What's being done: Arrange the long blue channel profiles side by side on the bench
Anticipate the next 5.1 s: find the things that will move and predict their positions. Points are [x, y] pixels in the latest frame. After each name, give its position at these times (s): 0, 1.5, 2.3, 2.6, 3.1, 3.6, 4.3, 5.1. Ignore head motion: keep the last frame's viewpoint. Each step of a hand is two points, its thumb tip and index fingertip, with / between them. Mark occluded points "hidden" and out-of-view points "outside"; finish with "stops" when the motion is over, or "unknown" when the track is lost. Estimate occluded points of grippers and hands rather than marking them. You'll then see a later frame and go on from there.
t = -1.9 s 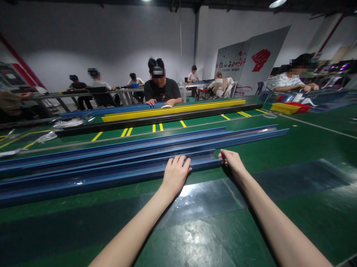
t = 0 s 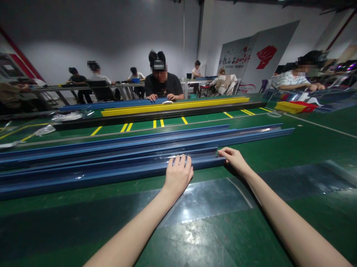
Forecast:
left hand: [191, 167]/[190, 158] [191, 167]/[189, 161] [191, 167]/[190, 163] [191, 167]/[189, 163] [191, 167]/[189, 163] [191, 167]/[188, 163] [190, 167]/[186, 164] [190, 167]/[185, 165]

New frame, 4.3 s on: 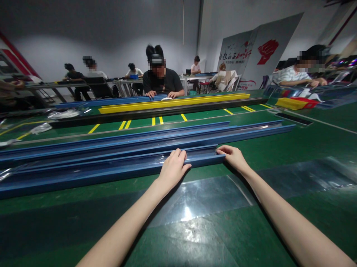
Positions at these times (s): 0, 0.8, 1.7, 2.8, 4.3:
left hand: [189, 165]/[186, 161] [189, 164]/[185, 163] [190, 165]/[185, 162] [185, 166]/[179, 162] [181, 166]/[177, 166]
right hand: [217, 151]/[217, 153] [218, 151]/[217, 153] [218, 150]/[217, 152] [202, 163]/[200, 160] [202, 163]/[202, 161]

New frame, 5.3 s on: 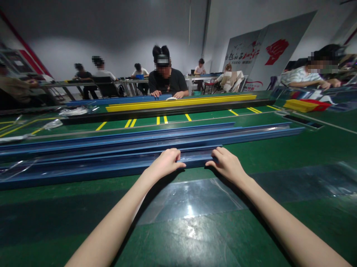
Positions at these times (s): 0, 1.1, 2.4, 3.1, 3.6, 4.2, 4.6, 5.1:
long blue channel profile: [127, 168] [127, 167] [123, 170] [116, 169] stops
left hand: [186, 166]/[178, 163] [185, 166]/[178, 163] [176, 169]/[169, 164] [163, 169]/[154, 165] stops
right hand: [206, 161]/[213, 160] [208, 163]/[218, 158] [206, 164]/[205, 157] [202, 157]/[205, 160] [180, 165]/[183, 162] [181, 165]/[185, 160] stops

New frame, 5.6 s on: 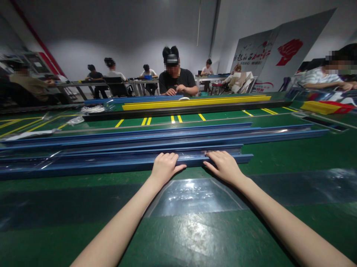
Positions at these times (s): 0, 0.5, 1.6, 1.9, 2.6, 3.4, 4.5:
long blue channel profile: [144, 162] [144, 162] [144, 162] [144, 162] [144, 162] [142, 161] [155, 160]
right hand: [205, 162]/[206, 157] [205, 162]/[206, 157] [205, 162]/[206, 158] [205, 162]/[206, 157] [204, 163]/[210, 160] [194, 161]/[199, 161] [223, 157]/[227, 158]

